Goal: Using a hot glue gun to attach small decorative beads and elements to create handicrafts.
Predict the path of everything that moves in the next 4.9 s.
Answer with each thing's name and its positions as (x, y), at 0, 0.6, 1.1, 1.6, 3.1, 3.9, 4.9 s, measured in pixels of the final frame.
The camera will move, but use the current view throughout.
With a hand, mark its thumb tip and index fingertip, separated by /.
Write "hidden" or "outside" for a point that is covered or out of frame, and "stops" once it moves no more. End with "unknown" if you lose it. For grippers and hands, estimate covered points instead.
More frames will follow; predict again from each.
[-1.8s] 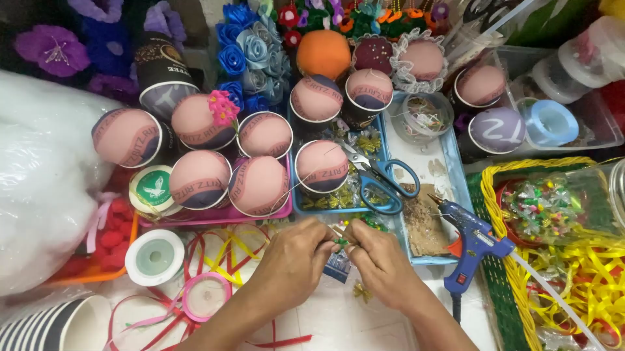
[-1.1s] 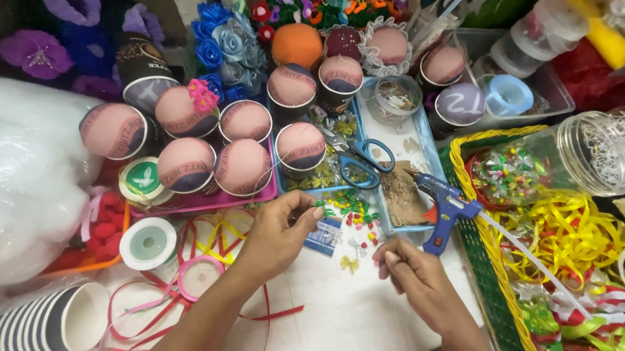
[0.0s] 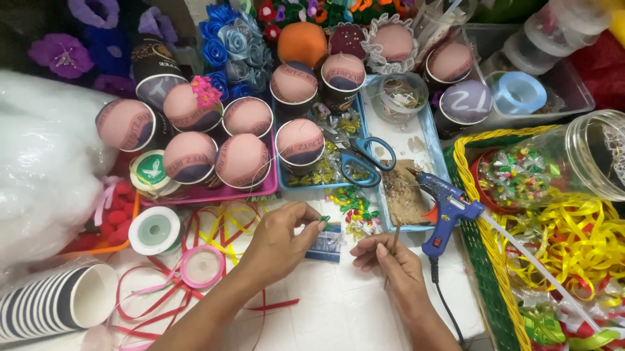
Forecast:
blue hot glue gun: (449, 203) (449, 203) (449, 203) (449, 203) (478, 215) (469, 217) (465, 217)
thin wooden stick: (394, 246) (358, 244) (343, 291) (351, 295) stops
small green bow: (324, 219) (307, 230) (307, 233) (295, 219) stops
left hand: (321, 223)/(318, 228) (308, 235)/(303, 233) (307, 241)/(304, 236) (290, 228)/(289, 221) (321, 239)/(318, 242) (312, 239)/(318, 242) outside
right hand: (379, 246)/(362, 244) (359, 263)/(349, 254) (370, 282)/(365, 272) (437, 270)/(435, 262) (485, 264)/(487, 239) (482, 267)/(477, 237) (480, 266)/(474, 236)

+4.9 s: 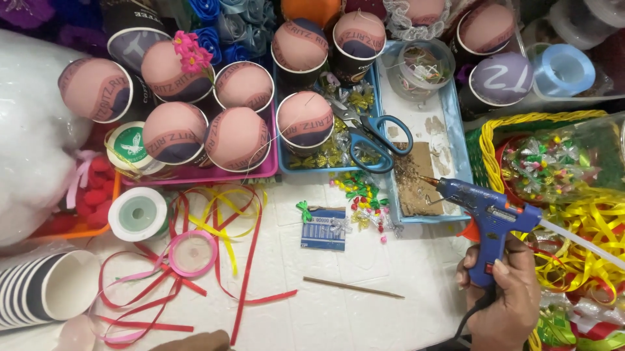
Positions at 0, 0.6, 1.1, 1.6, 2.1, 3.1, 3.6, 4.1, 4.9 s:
blue hot glue gun: (490, 213) (495, 229) (476, 222) (461, 218) (463, 225) (432, 247) (405, 240) (402, 237) (403, 234)
small silver bow: hidden hidden hidden (332, 228) (336, 246) (327, 218) stops
left hand: outside (320, 216)/(332, 216) (331, 219)/(331, 220) (321, 234)/(320, 236) (320, 262)/(324, 259) (316, 226)/(313, 216) (321, 227)/(316, 221) (320, 229)/(318, 224) (319, 222)/(315, 221)
right hand: (501, 266)/(494, 232) (506, 280)/(497, 247) (487, 266)/(475, 236) (472, 266)/(466, 239) (466, 268)/(467, 218) (433, 278)/(431, 264) (411, 273)/(408, 242) (413, 269)/(409, 235) (410, 263)/(406, 248)

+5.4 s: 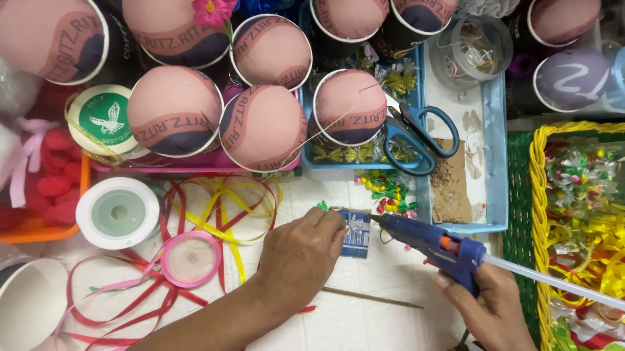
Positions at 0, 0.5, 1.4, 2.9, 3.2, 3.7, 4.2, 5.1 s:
blue hot glue gun: (441, 249) (444, 267) (433, 262) (440, 262) (434, 267) (426, 258) (425, 253) (431, 252)
left hand: (343, 229)/(338, 228) (342, 229)/(338, 231) (340, 232)/(336, 235) (339, 232)/(338, 231) (339, 233)/(336, 230) (339, 233)/(334, 230) (331, 219)/(331, 225) (337, 225)/(330, 233)
right hand: (440, 278)/(435, 263) (439, 298)/(435, 274) (428, 293)/(436, 263) (434, 286)/(426, 274) (429, 295)/(438, 271) (423, 284)/(426, 264) (421, 278)/(411, 269) (427, 276)/(426, 261)

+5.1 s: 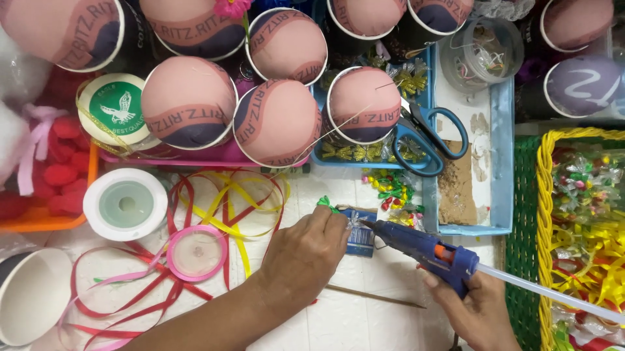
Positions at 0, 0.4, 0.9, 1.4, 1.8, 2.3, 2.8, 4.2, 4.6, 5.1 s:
blue hot glue gun: (435, 253) (429, 256) (428, 254) (429, 254) (429, 253) (428, 252) (418, 261) stops
right hand: (430, 277)/(429, 262) (423, 280)/(422, 277) (424, 280)/(427, 287) (424, 278)/(426, 288) (423, 275)/(435, 295) (423, 277)/(438, 299) (412, 283)/(422, 283) (420, 281)/(423, 278) stops

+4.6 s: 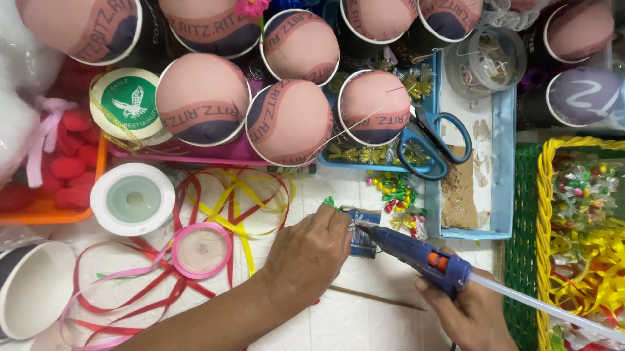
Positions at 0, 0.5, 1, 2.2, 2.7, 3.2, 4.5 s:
blue hot glue gun: (428, 260) (426, 262) (511, 249) (527, 222) stops
small green bow: (329, 202) (329, 202) (329, 202) (329, 202) (329, 202) (335, 209) (365, 261)
small silver bow: (355, 225) (358, 223) (359, 225) (380, 225) stops
left hand: (348, 227)/(342, 228) (349, 229)/(341, 229) (346, 237)/(346, 222) (371, 268)/(359, 268) (326, 202)/(331, 190) (313, 201)/(325, 200) (373, 276)/(358, 271)
right hand: (421, 281)/(423, 282) (420, 283)/(422, 281) (487, 268)/(477, 263) (505, 249)/(493, 239) (506, 288)/(526, 261) (510, 307)/(520, 286) (385, 279)/(389, 288)

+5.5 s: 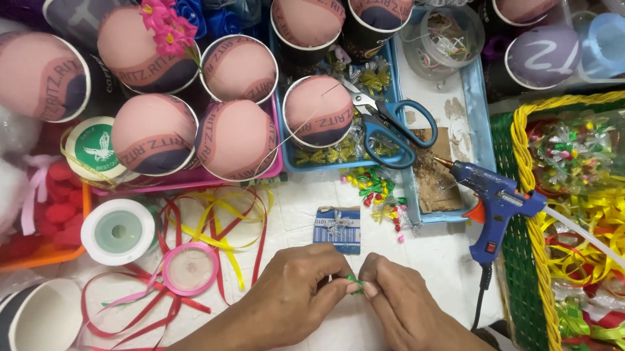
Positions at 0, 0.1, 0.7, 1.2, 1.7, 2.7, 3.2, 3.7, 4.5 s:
small green bow: (355, 284) (356, 281) (325, 228) (328, 232) (329, 234) (346, 246) (344, 249) (346, 251) (344, 269)
left hand: (353, 282)/(342, 288) (353, 280)/(345, 286) (322, 229)/(324, 223) (326, 233)/(316, 238) (326, 237)/(316, 250) (333, 248)/(335, 245) (333, 242)/(337, 240) (332, 246)/(339, 243) (340, 261)/(339, 259)
right hand: (368, 282)/(368, 294) (369, 278)/(368, 291) (369, 247)/(362, 238) (365, 243)/(353, 220) (368, 239)/(357, 220) (359, 247)/(359, 256) (356, 249)/(356, 260) (359, 249)/(350, 253) (355, 265)/(353, 268)

